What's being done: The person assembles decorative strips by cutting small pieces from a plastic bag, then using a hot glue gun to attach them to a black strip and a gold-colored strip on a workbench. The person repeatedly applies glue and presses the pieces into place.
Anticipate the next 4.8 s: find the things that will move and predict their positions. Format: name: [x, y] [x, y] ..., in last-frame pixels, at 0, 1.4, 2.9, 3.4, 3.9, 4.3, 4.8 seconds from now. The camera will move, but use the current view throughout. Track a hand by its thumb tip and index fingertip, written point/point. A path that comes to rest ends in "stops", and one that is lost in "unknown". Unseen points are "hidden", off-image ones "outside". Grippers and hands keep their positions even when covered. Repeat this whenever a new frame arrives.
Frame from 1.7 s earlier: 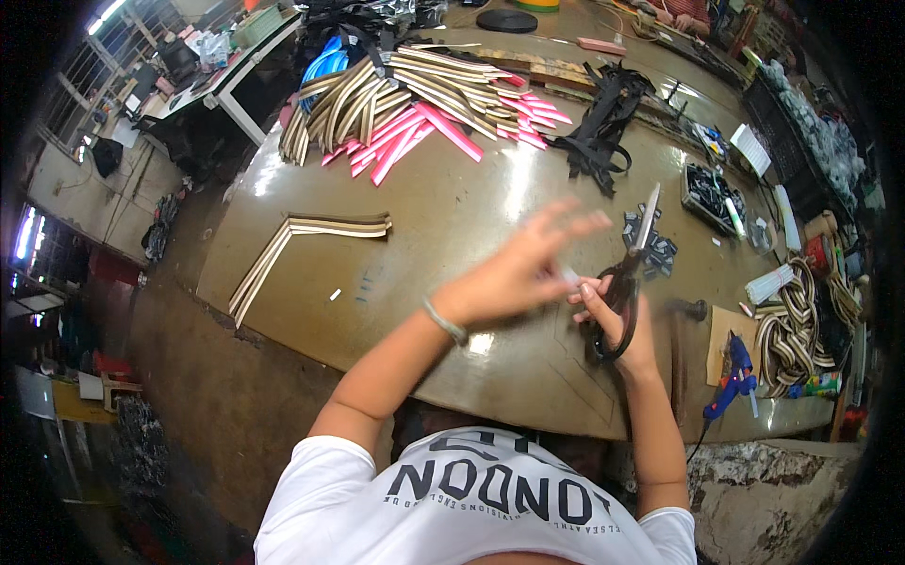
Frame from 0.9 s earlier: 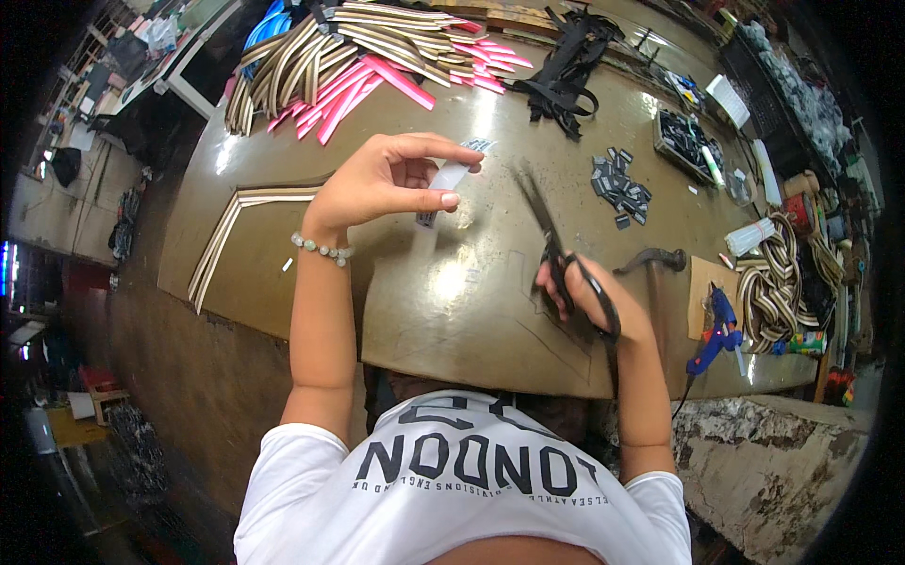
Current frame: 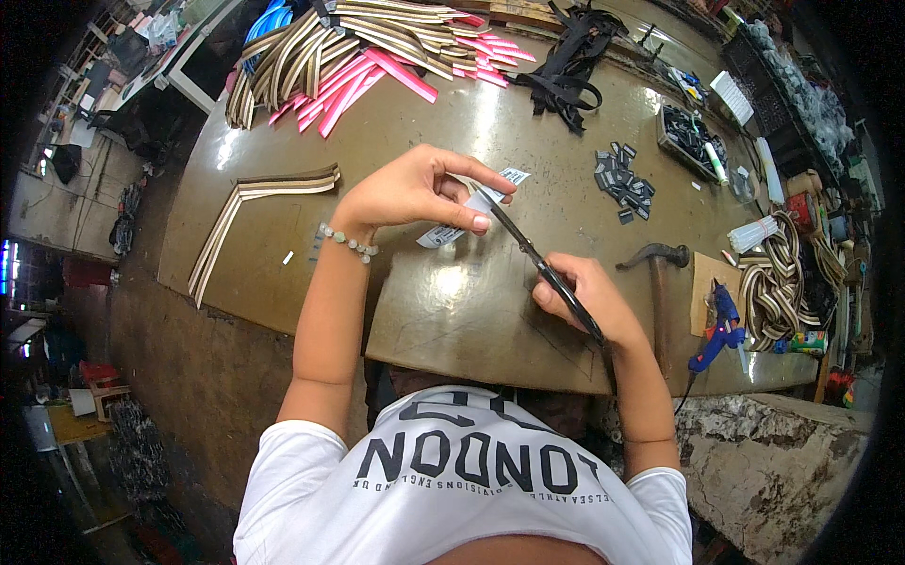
black-handled scissors: [539, 264] [591, 231] [564, 254] stops
small printed plastic bag: [477, 206] [521, 214] [495, 191] [491, 193] [484, 192] stops
left hand: [482, 229]/[503, 193] [525, 216]/[537, 199] [505, 207]/[518, 174] [503, 210]/[515, 177] [497, 209]/[507, 180] stops
right hand: [523, 292]/[543, 294] [595, 234]/[570, 247] [544, 280]/[577, 283] [541, 276]/[574, 284] [542, 276]/[577, 288] [540, 275]/[579, 292] [542, 281]/[569, 282]

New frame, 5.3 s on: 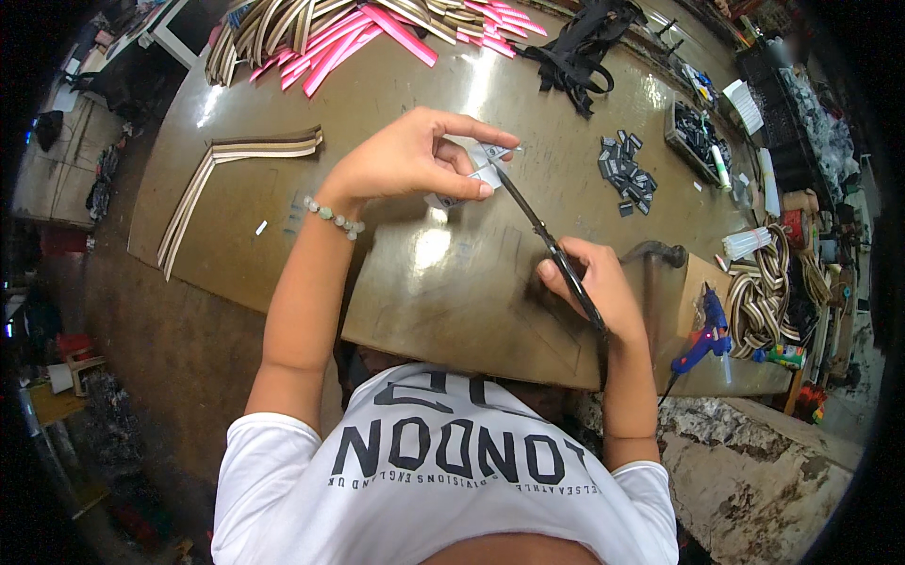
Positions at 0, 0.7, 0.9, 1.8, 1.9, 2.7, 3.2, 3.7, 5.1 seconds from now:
black-handled scissors: [550, 244] [550, 244] [553, 241] [548, 244] [547, 244] [556, 233] [556, 233] [562, 271] hidden
small printed plastic bag: [484, 168] [482, 167] [481, 165] [484, 172] [485, 174] [543, 240] [446, 240] [441, 231] hidden
left hand: [488, 196]/[511, 148] [482, 196]/[509, 147] [483, 195]/[506, 148] [485, 200]/[513, 145] [482, 201]/[511, 146] [508, 290]/[562, 221] [446, 271]/[465, 220] [445, 252]/[449, 206] [558, 46]/[547, 33]
right hand: [530, 268]/[561, 280] [533, 265]/[568, 285] [536, 264]/[571, 283] [537, 269]/[560, 282] [538, 271]/[559, 281] [527, 272]/[514, 276] [684, 228]/[682, 220] [589, 297]/[613, 278] [595, 292]/[592, 295]

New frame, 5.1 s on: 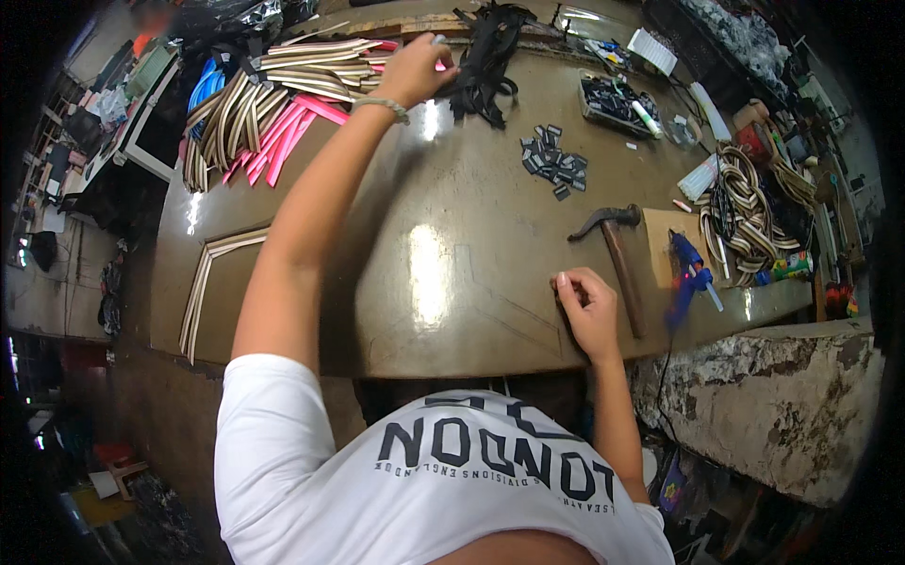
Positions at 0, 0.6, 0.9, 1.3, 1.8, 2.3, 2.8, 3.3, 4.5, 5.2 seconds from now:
small printed plastic bag: hidden [393, 298] [410, 310] [413, 334] [401, 342] [410, 352] [414, 354] [413, 353] [134, 214] [379, 239]
black fabric strip: hidden [502, 234] [498, 239] [458, 246] [441, 252] [441, 256] [443, 250] [443, 250] [436, 241] [436, 241]
gold striped V-shaped strip: hidden hidden hidden hidden hidden hidden hidden hidden [198, 185] [437, 260]
blue hot glue gun: [690, 275] [690, 275] [690, 275] [690, 275] [690, 275] [701, 260] [509, 255] [491, 241] hidden [670, 253]
left hand: [456, 77]/[444, 69] [436, 318]/[434, 309] [441, 333]/[440, 331] [438, 357]/[423, 356] [440, 371]/[437, 343] [441, 380]/[438, 358] [442, 379]/[439, 357] [442, 380]/[440, 358] [183, 221]/[182, 213] [421, 263]/[407, 264]
right hand: [558, 277]/[557, 280] [458, 285]/[432, 305] [447, 300]/[431, 316] [451, 162]/[454, 161] [492, 215]/[511, 202] [684, 255]/[700, 252] [503, 270]/[525, 239] [488, 256]/[511, 222] [610, 235]/[614, 202] [451, 264]/[456, 250]

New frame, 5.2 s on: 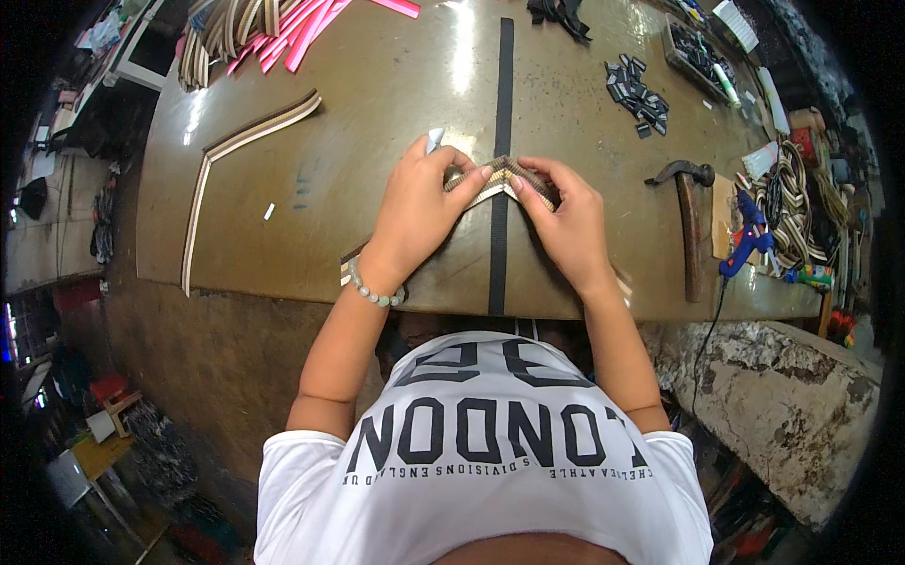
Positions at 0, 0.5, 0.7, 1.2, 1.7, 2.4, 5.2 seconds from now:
small printed plastic bag: [433, 140] [437, 148] [447, 153] [472, 167] [458, 159] [457, 160] hidden
blue hot glue gun: [748, 233] [748, 233] [748, 233] [750, 233] [633, 167] [580, 174] [756, 236]
left hand: [484, 176]/[463, 174] [483, 181]/[466, 173] [483, 191]/[490, 172] [493, 195]/[496, 174] [484, 188]/[485, 172] [485, 189]/[486, 175] unknown
right hand: [520, 182]/[524, 166] [513, 195]/[515, 178] [516, 206]/[511, 177] [743, 251]/[756, 259] [634, 183]/[657, 149] [573, 193]/[596, 154] unknown

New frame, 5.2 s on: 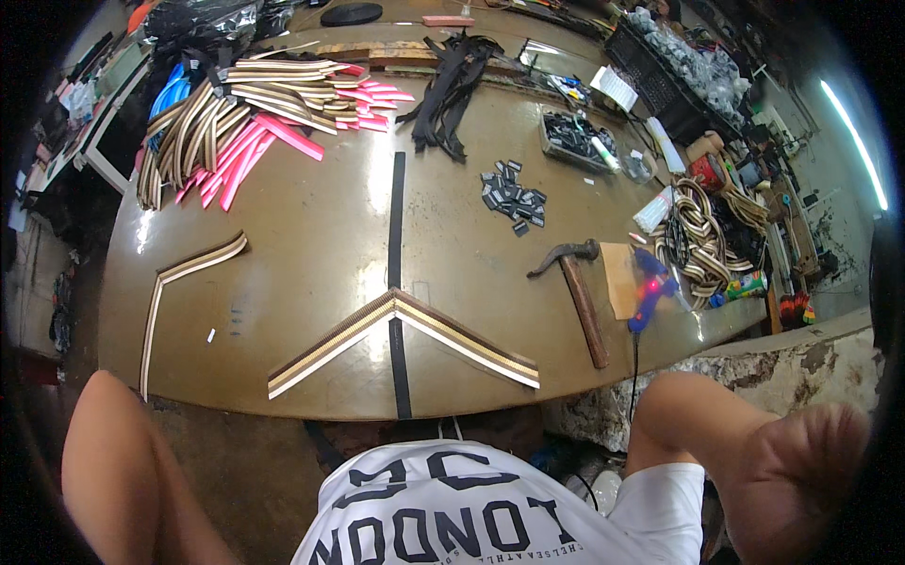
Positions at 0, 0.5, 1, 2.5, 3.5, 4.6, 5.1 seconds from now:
small black label tag: hidden hidden hidden [440, 332] [420, 316] hidden [418, 314]

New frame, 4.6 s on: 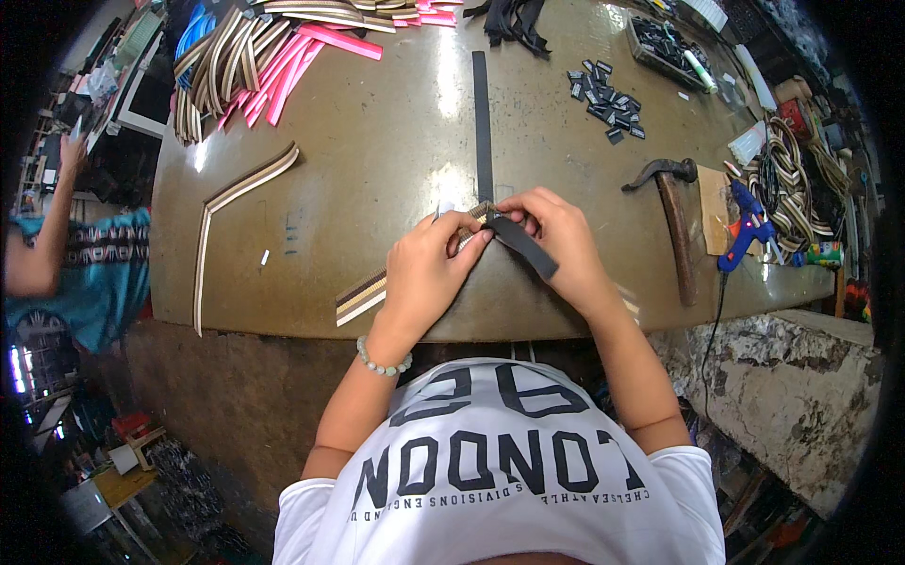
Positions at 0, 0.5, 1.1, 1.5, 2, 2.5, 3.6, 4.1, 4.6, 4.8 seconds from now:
small printed plastic bag: hidden hidden hidden [415, 222] [417, 228] hidden hidden hidden [479, 206] [477, 213]
black fabric strip: [485, 191] [486, 172] [482, 158] [481, 156] [481, 156] [482, 145] [512, 175] [497, 230] [493, 238] [497, 248]
gold striped V-shaped strip: [485, 216] [485, 223] [489, 220] [485, 222] [474, 223] [506, 215] [499, 214] stops
wooden-handled claw hammer: [674, 219] [674, 219] [674, 219] [678, 203] [519, 244] [676, 200] [679, 212] stops
left hand: [482, 241]/[469, 230] [488, 234]/[464, 212] [485, 229]/[484, 199] [451, 241]/[449, 222] [451, 247]/[444, 230] [491, 240]/[474, 229] [485, 213]/[474, 207] [484, 213]/[484, 196] [485, 228]/[496, 198] [480, 234]/[494, 199]
right hand: [505, 229]/[506, 211] [488, 179]/[485, 167] [534, 258]/[511, 235] [686, 221]/[696, 224] [544, 275]/[563, 264] [659, 218]/[666, 197] [525, 196]/[507, 148] [515, 226]/[501, 210] [515, 284]/[501, 277] [600, 311]/[608, 299]

